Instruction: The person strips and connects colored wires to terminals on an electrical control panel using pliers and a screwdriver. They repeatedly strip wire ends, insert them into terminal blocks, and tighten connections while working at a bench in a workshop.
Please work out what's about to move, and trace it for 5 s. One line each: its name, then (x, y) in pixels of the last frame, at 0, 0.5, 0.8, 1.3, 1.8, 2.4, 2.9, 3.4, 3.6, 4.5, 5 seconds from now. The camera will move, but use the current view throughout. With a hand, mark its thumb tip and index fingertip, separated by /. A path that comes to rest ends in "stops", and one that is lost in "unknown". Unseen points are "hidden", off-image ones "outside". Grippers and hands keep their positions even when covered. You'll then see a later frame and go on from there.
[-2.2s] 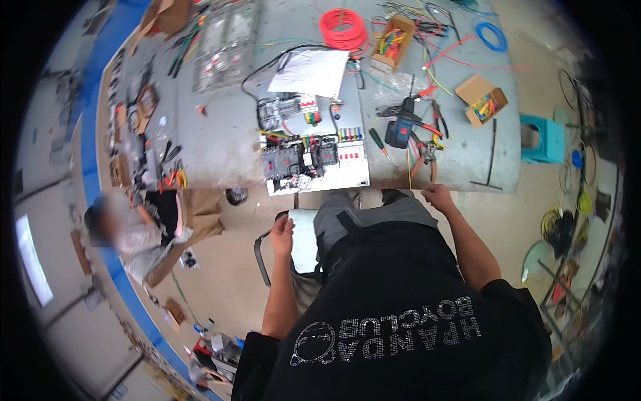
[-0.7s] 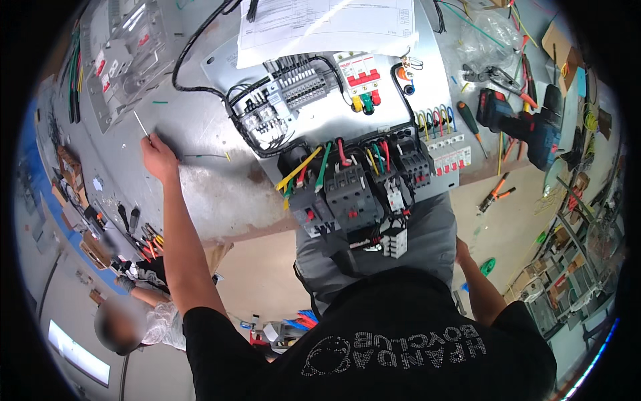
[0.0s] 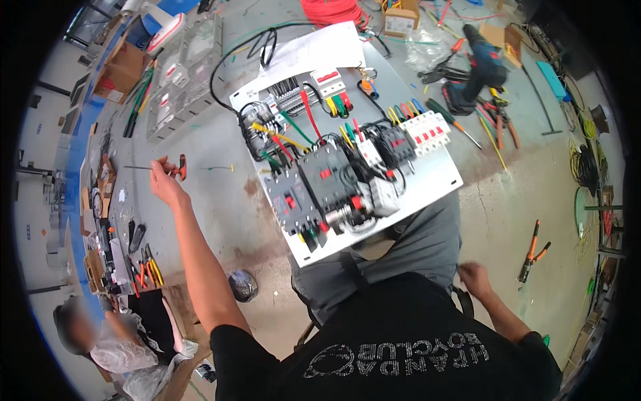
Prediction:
orange and black T-handle hex key: (172, 170) (406, 374) (403, 153) (331, 93) (307, 100) (284, 112) (284, 132) (292, 129) (298, 114) (323, 109) (333, 114)
left hand: (157, 162)/(171, 159) (275, 211)/(342, 150) (329, 139)/(371, 106) (305, 138)/(310, 120) (332, 134)/(344, 124) (328, 138)/(338, 128) (330, 140)/(334, 132) (337, 136)/(321, 139) (340, 136)/(321, 140) (335, 155)/(336, 143) (278, 169)/(266, 159)
right hand: (460, 272)/(460, 273) (418, 270)/(418, 184) (437, 133)/(423, 70) (380, 82)/(361, 48) (350, 96)/(325, 65) (319, 126)/(303, 88) (288, 156)/(263, 113) (354, 91)/(350, 60) (323, 151)/(318, 125) (330, 143)/(334, 127) (345, 151)/(331, 134)

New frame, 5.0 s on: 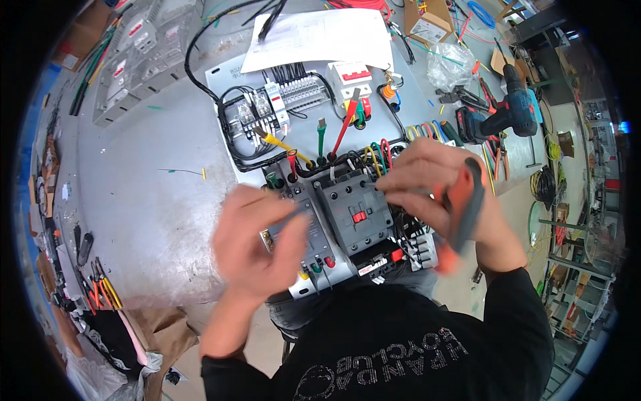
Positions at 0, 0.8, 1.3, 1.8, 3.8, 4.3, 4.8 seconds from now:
orange and black T-handle hex key: (451, 197) (450, 193) (434, 203) (417, 185) (431, 195) (436, 184) (469, 220)
left hand: (301, 216)/(290, 205) (256, 158)/(250, 141) (257, 159)/(253, 140) (255, 168)/(248, 144) (249, 168)/(240, 145) (252, 163)/(252, 142) (249, 169)/(250, 145)
right hand: (395, 203)/(388, 184) (378, 223)/(393, 186) (385, 231)/(382, 213) (382, 218)/(389, 196) (445, 162)/(448, 166) (458, 168)/(428, 144) (510, 220)/(465, 210)

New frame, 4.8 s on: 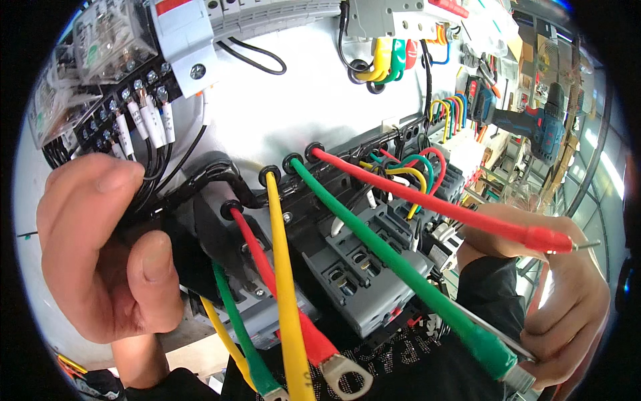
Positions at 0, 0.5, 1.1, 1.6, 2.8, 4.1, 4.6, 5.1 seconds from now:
orange and black T-handle hex key: (521, 349) (502, 352) (511, 379) (504, 374) (507, 372) (527, 371) (531, 372) (537, 366)
thick red wire with pin terminal: (441, 207) (441, 207) (441, 207) (441, 207) (441, 207) (441, 207) (441, 207) (410, 209)
left hand: (139, 253)/(114, 173) (149, 261)/(117, 174) (239, 330)/(181, 270) (195, 302)/(161, 264) (446, 334)/(450, 345) (438, 310)/(453, 327) (423, 311)/(447, 312) (409, 337)/(426, 329)
right hand: (544, 389)/outside (538, 399)/(534, 383) outside/(502, 396) outside (517, 385)/outside (467, 363)/(486, 354) (492, 310)/(483, 293) (521, 311)/(493, 242)

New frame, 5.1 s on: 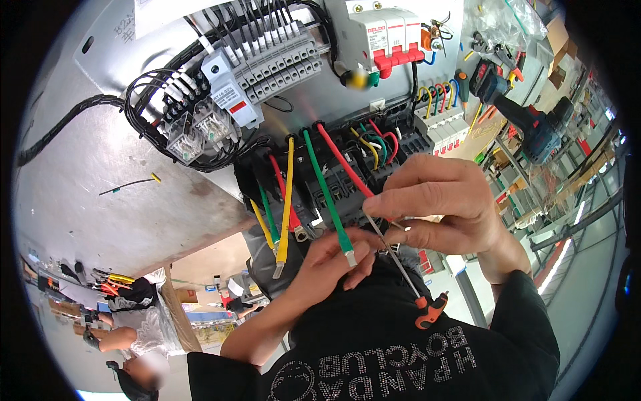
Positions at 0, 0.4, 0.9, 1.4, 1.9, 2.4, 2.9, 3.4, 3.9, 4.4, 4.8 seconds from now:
thick red wire with pin terminal: (353, 174) (353, 164) (348, 173) (319, 108) (321, 84) (337, 97) (350, 113) (353, 108) (347, 98) (327, 101) (322, 94)
thick yellow wire with pin terminal: (286, 206) (286, 206) (286, 206) (286, 206) (263, 176) (284, 211) stops
left hand: (360, 244)/(377, 245) (218, 272)/(227, 270) (192, 207)/(173, 201) (179, 200)/(151, 199) (214, 158)/(203, 85) (333, 129)/(332, 108) (333, 137)/(338, 115) (336, 128)/(333, 114) (328, 130)/(325, 118) (326, 140)/(325, 125) (321, 134)/(323, 121)
right hand: (393, 247)/(376, 204) (391, 222)/(367, 190) (377, 206)/(364, 189) (339, 149)/(316, 119) (338, 112)/(311, 80) (367, 156)/(339, 120) (360, 184)/(350, 167) (359, 173)/(346, 148) (351, 132)/(357, 113) (324, 108)/(348, 84) (314, 105)/(327, 77)

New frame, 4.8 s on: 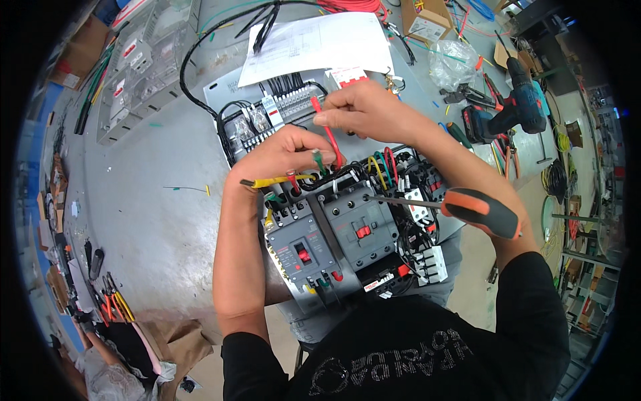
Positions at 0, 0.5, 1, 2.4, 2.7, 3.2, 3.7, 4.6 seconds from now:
thick red wire with pin terminal: (329, 131) (329, 131) (331, 123) (324, 156) stops
thick green wire with pin terminal: (319, 162) (319, 162) (320, 157) (308, 139) (311, 144) (307, 152) stops
thick yellow wire with pin terminal: (272, 181) (272, 181) (272, 181) (272, 181) (272, 181) (297, 163) (298, 155) (302, 145)
left hand: (332, 160)/(337, 162) (329, 160)/(336, 161) (320, 165)/(339, 162) (300, 181)/(329, 170) (301, 182)/(330, 172) (299, 176)/(316, 172) (302, 174)/(308, 175) (310, 176)/(313, 173)
right hand: (321, 130)/(333, 125) (327, 143)/(328, 117) (333, 133)/(341, 139) (311, 131)/(337, 128) (308, 131)/(336, 120) (315, 150)/(308, 136) (307, 167)/(313, 161) (300, 143)/(325, 129)

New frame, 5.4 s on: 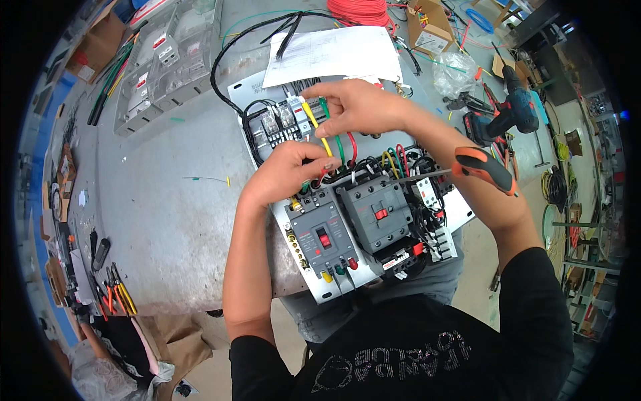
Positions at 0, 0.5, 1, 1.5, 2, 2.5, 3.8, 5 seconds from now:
thick yellow wire with pin terminal: (319, 129) (319, 128) (323, 135) (324, 137) (330, 135) (327, 139) (337, 149) (335, 157)
left hand: (332, 165)/(331, 170) (327, 141)/(332, 160) (327, 142)/(331, 160) (328, 140)/(328, 158) (333, 140)/(331, 157) (328, 143)/(329, 154) (336, 142)/(333, 153) (333, 166)/(332, 164)
right hand: (320, 135)/(305, 94) (320, 131)/(306, 93) (321, 126)/(314, 106) (335, 143)/(340, 135) (330, 126)/(348, 141) (330, 148)/(346, 156) (344, 175)/(353, 169) (325, 144)/(350, 164)

